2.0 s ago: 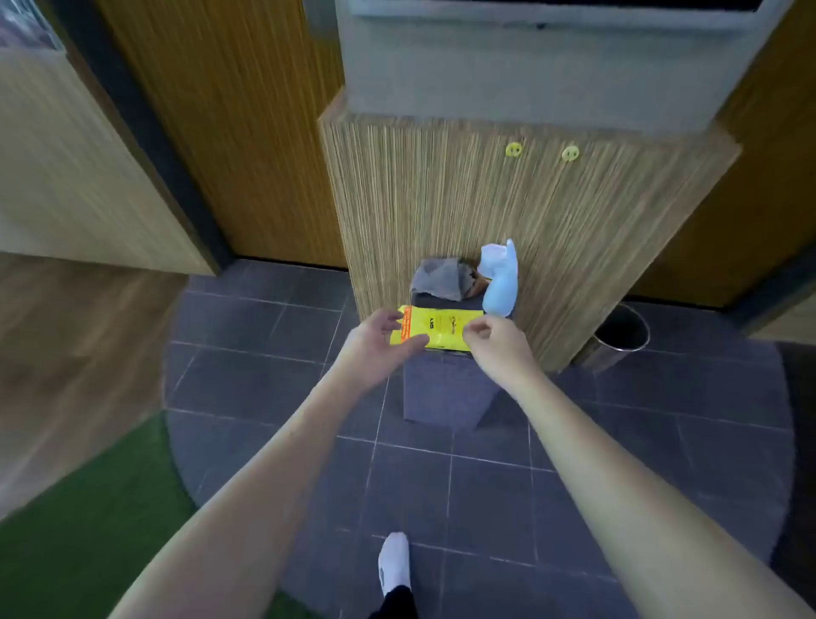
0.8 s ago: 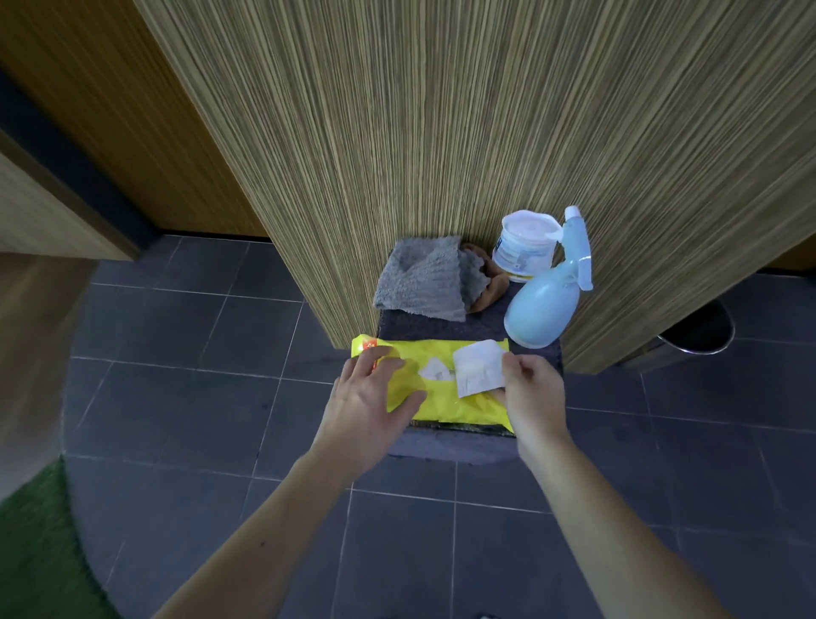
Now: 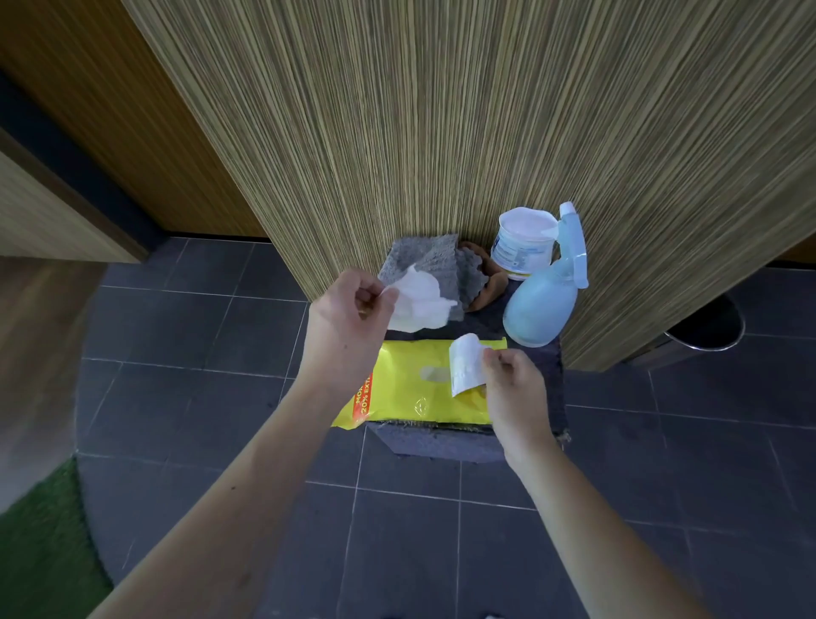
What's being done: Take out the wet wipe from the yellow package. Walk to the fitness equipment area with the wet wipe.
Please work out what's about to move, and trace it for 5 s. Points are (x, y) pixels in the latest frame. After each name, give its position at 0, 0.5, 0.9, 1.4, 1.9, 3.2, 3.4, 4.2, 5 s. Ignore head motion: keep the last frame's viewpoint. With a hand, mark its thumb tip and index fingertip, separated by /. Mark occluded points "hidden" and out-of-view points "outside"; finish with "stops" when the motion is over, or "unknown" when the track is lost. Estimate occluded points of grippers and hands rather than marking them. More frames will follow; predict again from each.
yellow wet wipe package: (421, 383) (436, 385) (464, 410) (464, 410) hidden hidden hidden hidden hidden
white wet wipe: (417, 303) (406, 317) (527, 375) hidden hidden hidden hidden hidden outside
left hand: (387, 289)/(381, 297) (373, 321)/(382, 311) (506, 368)/(481, 389) unknown
right hand: (491, 347)/(483, 358) (396, 420)/(418, 360) (547, 484)/(572, 423) unknown

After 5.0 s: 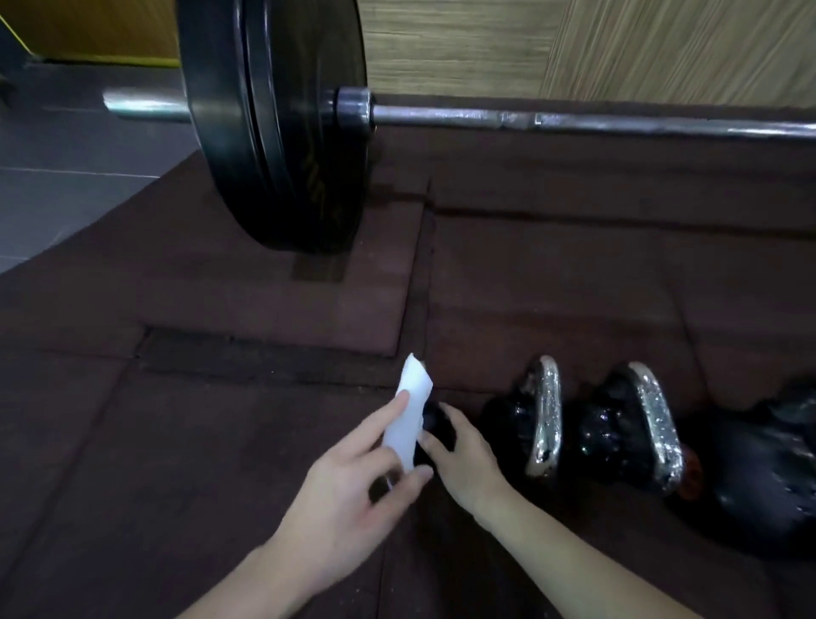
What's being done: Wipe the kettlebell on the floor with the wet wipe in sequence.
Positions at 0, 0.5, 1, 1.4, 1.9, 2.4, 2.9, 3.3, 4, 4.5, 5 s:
white wet wipe: (408, 411) (411, 438) (432, 368) (407, 433) (433, 368) (418, 401) (417, 391) (430, 376) (407, 448) (437, 358) (427, 361)
left hand: (424, 477)/(395, 500) (419, 443)/(396, 396) (427, 375)/(417, 380) (417, 438)/(403, 415) (424, 375)/(425, 371) (421, 408)/(403, 398) (426, 410)/(423, 383) (428, 385)/(404, 387) (410, 448)/(391, 426) (434, 369)/(429, 369) (423, 372)/(398, 381)

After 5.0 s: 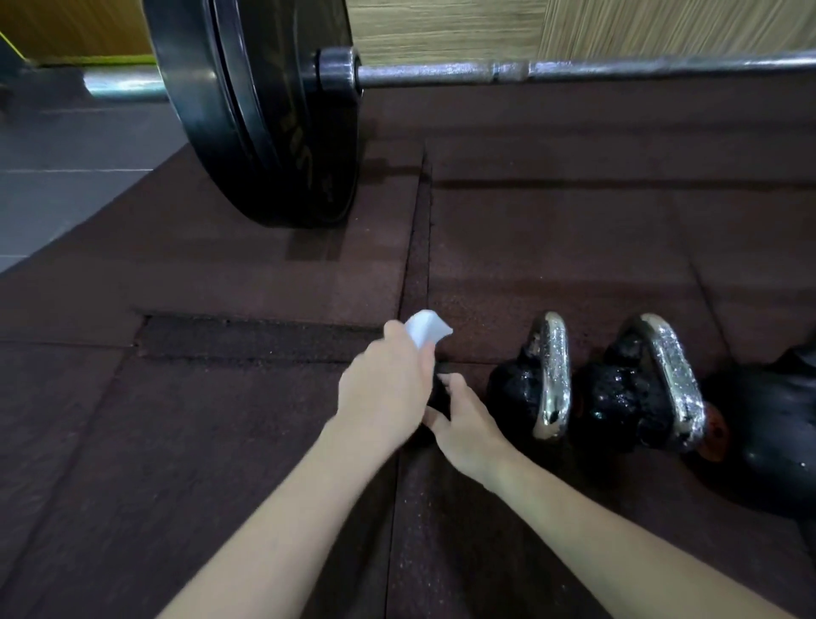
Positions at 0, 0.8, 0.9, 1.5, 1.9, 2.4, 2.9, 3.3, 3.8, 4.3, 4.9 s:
white wet wipe: (427, 328) (402, 425) (411, 392) (408, 407) (362, 415) (527, 298) (570, 323) (569, 411) (571, 291) (570, 346) (573, 413)
left hand: (423, 340)/(398, 351) (410, 427)/(402, 422) (417, 401)/(404, 400) (411, 417)/(401, 400) (358, 405)/(387, 384) (523, 276)/(518, 342) (569, 336)/(545, 315) (584, 428)/(583, 394) (561, 312)/(544, 303) (575, 346)/(552, 334) (574, 424)/(568, 381)
right hand: (417, 404)/(434, 377) (428, 405)/(439, 373) (429, 406)/(438, 378) (425, 404)/(437, 376) (438, 440)/(448, 412) (585, 412)/(578, 380) (542, 390)/(535, 366) (543, 390)/(533, 374) (541, 392)/(536, 382) (549, 386)/(545, 391) (550, 391)/(537, 373)

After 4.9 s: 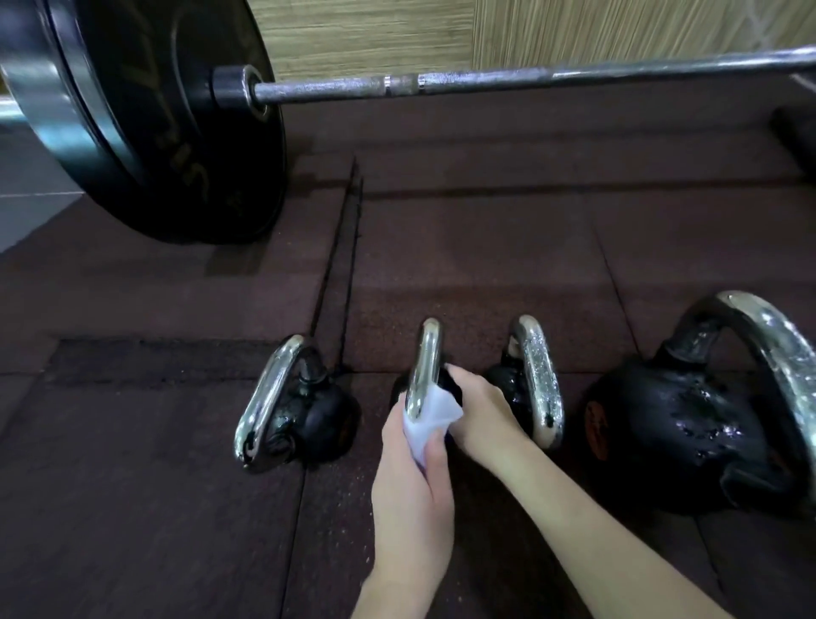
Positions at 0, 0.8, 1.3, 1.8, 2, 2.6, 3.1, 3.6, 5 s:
white wet wipe: (431, 419) (428, 416) (439, 329) (455, 308) (431, 370) (465, 287) (535, 337) (550, 411) hidden
left hand: (436, 431)/(422, 386) (440, 421)/(433, 391) (444, 337)/(436, 345) (452, 310)/(441, 320) (437, 382)/(416, 380) (467, 286)/(458, 316) (580, 366)/(555, 351) (576, 430)/(529, 361) unknown
right hand: (436, 398)/(429, 379) (438, 399)/(435, 377) (431, 407)/(433, 365) (426, 411)/(438, 373) (435, 411)/(438, 369) (446, 451)/(456, 395) (551, 399)/(548, 381) (530, 402)/(544, 369) unknown

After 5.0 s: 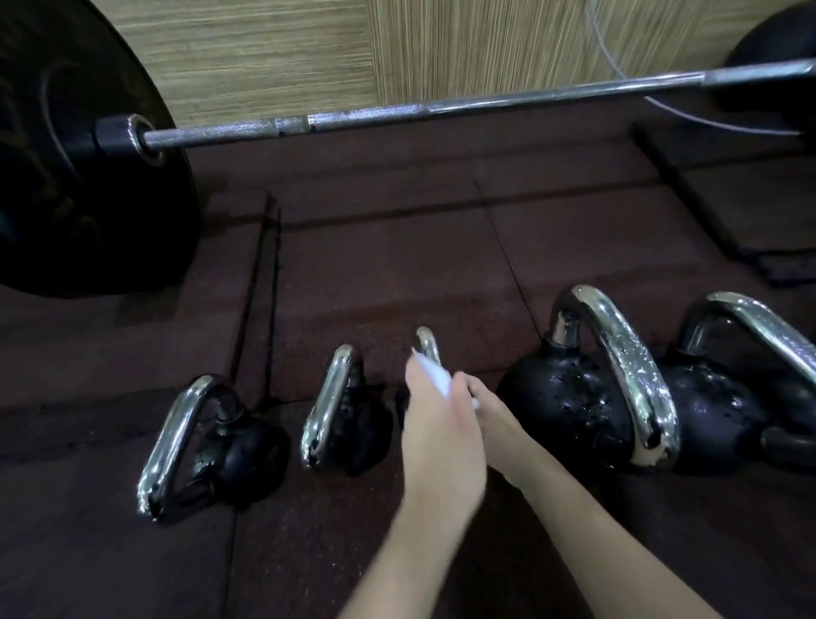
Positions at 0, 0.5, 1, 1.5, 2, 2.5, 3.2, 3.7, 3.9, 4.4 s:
white wet wipe: hidden (447, 331) (452, 436) (637, 282) (612, 288) (603, 312) (605, 293) (656, 396) (647, 456) (613, 272)

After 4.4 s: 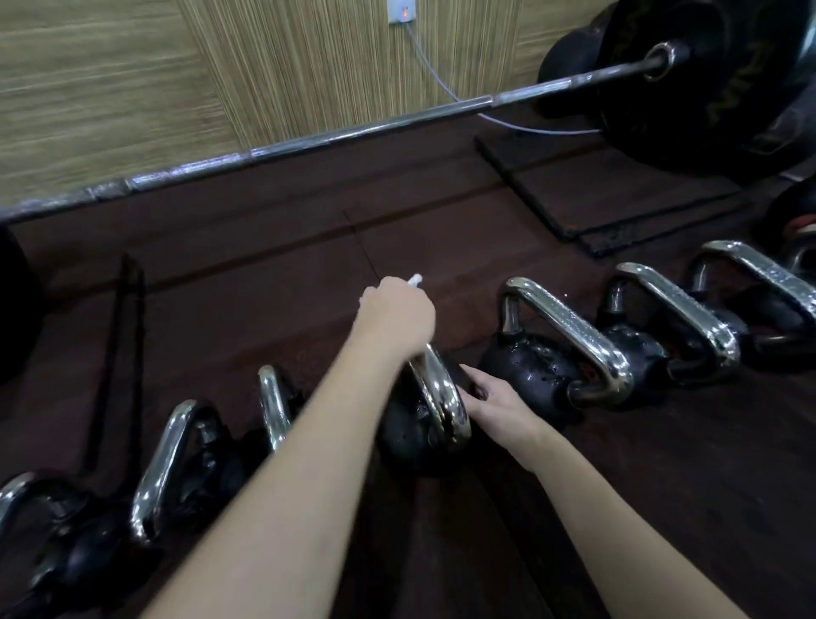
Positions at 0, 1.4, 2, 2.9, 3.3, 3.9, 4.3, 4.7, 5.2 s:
white wet wipe: (413, 282) (603, 349) (576, 334) (567, 296) (615, 362) (630, 373) (573, 302) (600, 357) (605, 216)
left hand: (402, 293)/(399, 298) (587, 320)/(569, 332) (584, 322)/(550, 321) (567, 284)/(534, 303) (603, 339)/(579, 347) (634, 359)/(607, 356) (578, 283)/(545, 307) (605, 350)/(596, 340) (611, 193)/(613, 217)
right hand: (441, 378)/(445, 359) (548, 423)/(566, 381) (549, 422)/(575, 369) (549, 421)/(579, 369) (552, 417)/(572, 378) (553, 415)/(578, 369) (551, 416)/(581, 364) (555, 414)/(582, 364) (657, 388)/(683, 351)

